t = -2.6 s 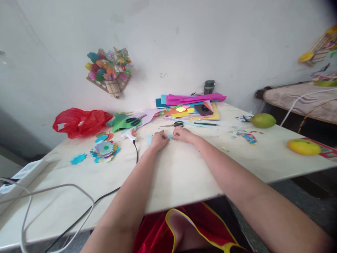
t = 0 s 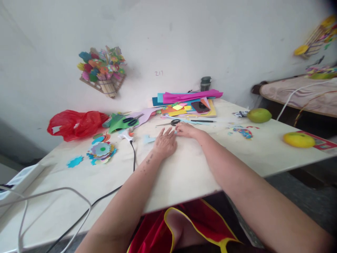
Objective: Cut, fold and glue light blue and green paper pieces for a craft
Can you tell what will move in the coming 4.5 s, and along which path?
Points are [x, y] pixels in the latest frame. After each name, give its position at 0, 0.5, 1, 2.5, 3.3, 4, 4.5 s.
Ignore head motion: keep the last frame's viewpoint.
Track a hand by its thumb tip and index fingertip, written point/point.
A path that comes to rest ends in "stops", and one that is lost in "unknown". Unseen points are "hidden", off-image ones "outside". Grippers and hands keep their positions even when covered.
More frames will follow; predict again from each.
light blue paper strip: [163, 137] [163, 138] [163, 138] [172, 134] stops
left hand: [176, 142]/[178, 135] [177, 143]/[175, 136] [177, 142]/[176, 136] [170, 136]/[171, 137] stops

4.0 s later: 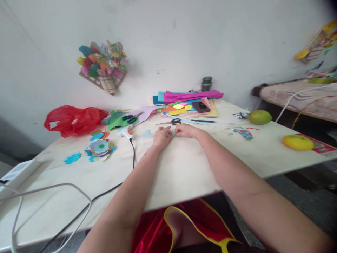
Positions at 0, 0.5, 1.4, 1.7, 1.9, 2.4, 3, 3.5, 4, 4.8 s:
left hand: [173, 136]/[173, 135] [171, 136]/[172, 136] [174, 137]/[171, 137] [172, 136]/[169, 136] [172, 136]/[169, 131] [173, 135]/[169, 128] [174, 135]/[169, 129] [169, 135]/[165, 130] [166, 136]/[161, 130] [166, 136]/[161, 131]

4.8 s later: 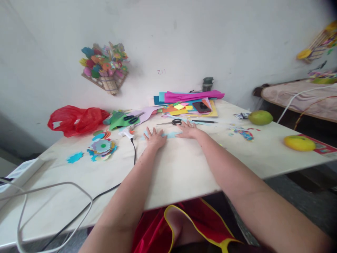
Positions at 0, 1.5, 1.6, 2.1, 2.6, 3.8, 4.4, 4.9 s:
left hand: [167, 136]/[162, 131] [158, 133]/[160, 130] [162, 135]/[163, 131] [164, 138]/[165, 137] [165, 138]/[165, 138] [166, 136]/[171, 136] [171, 139]/[171, 141] [179, 143]/[174, 136]
right hand: [175, 136]/[177, 125] [172, 136]/[172, 137] [175, 136]/[174, 136] [177, 137]/[175, 137] stops

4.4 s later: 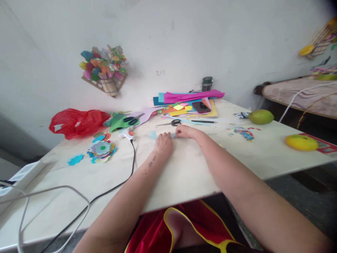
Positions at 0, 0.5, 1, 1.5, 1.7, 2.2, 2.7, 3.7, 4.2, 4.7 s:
left hand: [171, 140]/[170, 142] [178, 144]/[173, 137] [178, 143]/[174, 138] [178, 143]/[174, 138] [178, 144]/[174, 138] [178, 143]/[175, 137] [179, 143]/[177, 138] [184, 143]/[180, 139] [184, 143]/[174, 138] [164, 138]/[164, 135]
right hand: [175, 137]/[177, 137] [177, 136]/[176, 136] [178, 134]/[176, 134] [181, 138]/[180, 137] [181, 138]/[180, 137] [181, 137]/[181, 138] [181, 137]/[181, 137] [183, 136]/[180, 137] [184, 136]/[180, 137] [186, 133]/[183, 133]

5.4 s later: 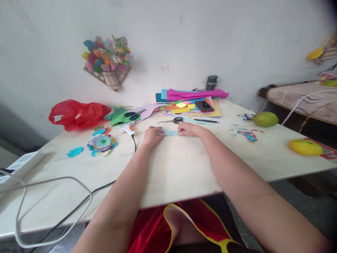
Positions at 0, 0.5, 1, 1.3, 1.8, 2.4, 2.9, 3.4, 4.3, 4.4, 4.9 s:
left hand: [163, 135]/[164, 133] [165, 136]/[164, 134] [166, 137]/[165, 135] [164, 135]/[164, 135] [162, 135]/[162, 135] [163, 134]/[162, 135] [163, 134]/[160, 135] [162, 133]/[158, 127] unknown
right hand: [180, 134]/[179, 135] [175, 134]/[174, 134] [178, 136]/[176, 136] [174, 135]/[173, 135] [170, 135]/[172, 135] [171, 135]/[173, 135] [171, 134]/[171, 132] [171, 134]/[168, 126] [169, 139]/[165, 136] stops

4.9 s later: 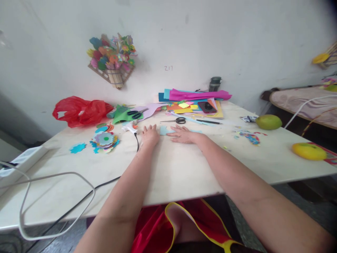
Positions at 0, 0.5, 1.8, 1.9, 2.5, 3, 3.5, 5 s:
light blue paper strip: [167, 131] [166, 130] [174, 132] stops
left hand: [156, 131]/[155, 125] [159, 132]/[155, 123] [171, 132]/[168, 126] [171, 132]/[168, 127] [168, 133]/[166, 127] [166, 131]/[165, 125] [169, 133]/[170, 133] [169, 133]/[168, 134]
right hand: [171, 141]/[167, 135] [168, 138]/[164, 132] [175, 126]/[174, 121] [177, 128]/[176, 122] [179, 133]/[177, 132] [179, 131]/[179, 133] [180, 131]/[178, 133] [176, 133]/[176, 133]

